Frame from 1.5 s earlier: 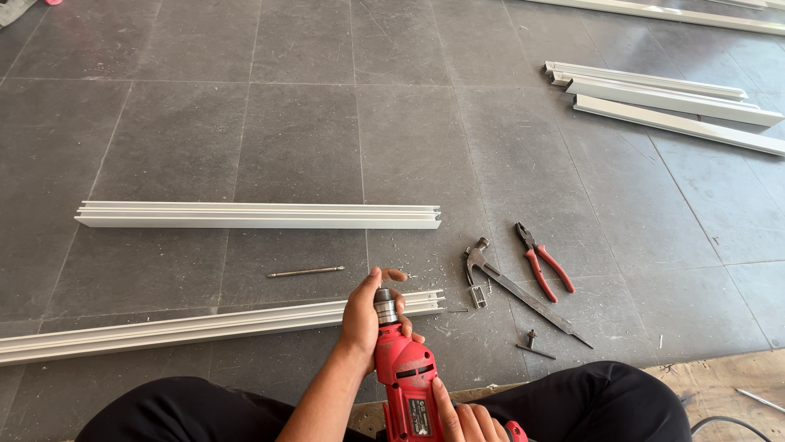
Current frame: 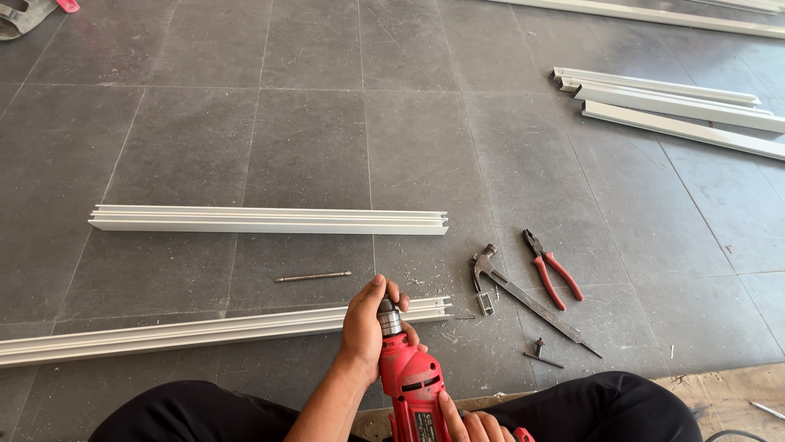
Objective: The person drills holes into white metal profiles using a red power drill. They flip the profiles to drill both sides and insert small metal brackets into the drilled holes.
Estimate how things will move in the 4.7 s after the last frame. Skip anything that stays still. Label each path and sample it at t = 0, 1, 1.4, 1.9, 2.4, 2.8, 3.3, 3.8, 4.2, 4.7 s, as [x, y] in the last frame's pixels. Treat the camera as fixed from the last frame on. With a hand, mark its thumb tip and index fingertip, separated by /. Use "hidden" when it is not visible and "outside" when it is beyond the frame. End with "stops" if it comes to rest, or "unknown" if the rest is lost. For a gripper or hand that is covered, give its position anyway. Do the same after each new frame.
red power drill: [412, 386] [412, 387] [413, 388] [412, 388] [411, 381] [414, 378] [423, 379] [431, 375] [413, 353] [415, 352]
left hand: [375, 276]/[394, 299] [370, 279]/[393, 301] [369, 279]/[395, 300] [374, 279]/[394, 300] [366, 281]/[399, 297] [412, 312]/[407, 323] [417, 311]/[412, 326] [406, 299]/[399, 316] [384, 278]/[378, 292] [387, 279]/[381, 294]
right hand: [443, 413]/[445, 387] [444, 415]/[446, 389] [443, 414]/[446, 389] [447, 415]/[447, 389] [446, 412]/[448, 387] [447, 415]/[442, 388] [455, 412]/[459, 380] [483, 410]/[490, 365] [462, 396]/[464, 354] [467, 391]/[466, 355]

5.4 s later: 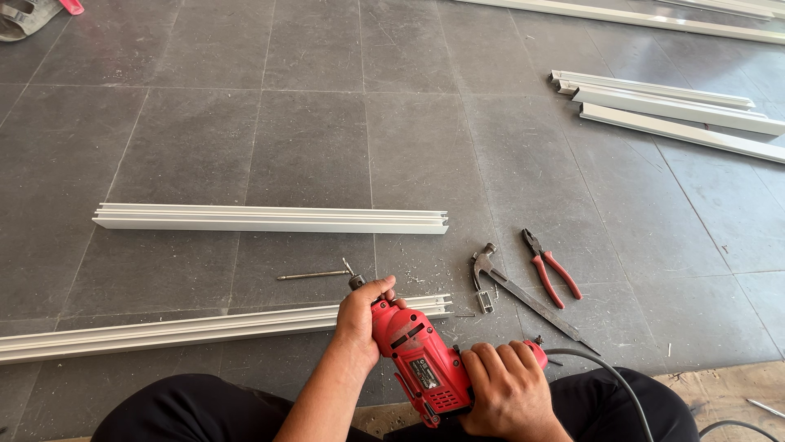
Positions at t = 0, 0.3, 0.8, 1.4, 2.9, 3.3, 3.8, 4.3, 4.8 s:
red power drill: [417, 350] [418, 350] [424, 354] [549, 285] [538, 275] [513, 276] [473, 269] [461, 279] [450, 284]
left hand: [391, 280]/[386, 296] [391, 280]/[384, 295] [397, 281]/[393, 299] [432, 325]/[412, 282] [426, 320]/[410, 294] stops
right hand: [468, 393]/[468, 355] [465, 394]/[467, 355] [454, 398]/[443, 343] [554, 307]/[552, 266] [553, 292]/[542, 258] [520, 294]/[511, 258] [460, 279]/[476, 265] [449, 282]/[467, 272] [434, 294]/[457, 270]

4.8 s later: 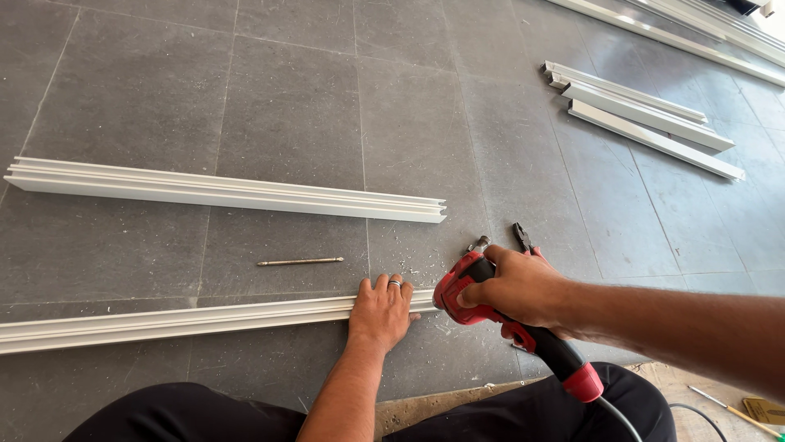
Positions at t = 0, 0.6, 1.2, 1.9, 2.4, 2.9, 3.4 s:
red power drill: [475, 292] [471, 286] [475, 282] [476, 283] [473, 288] [480, 282] [497, 276]
right hand: [462, 303]/[477, 276] [459, 296]/[472, 275] [469, 293]/[478, 268] [465, 295]/[478, 268] [462, 297]/[474, 271] [471, 294]/[481, 276] [484, 282]/[496, 265]

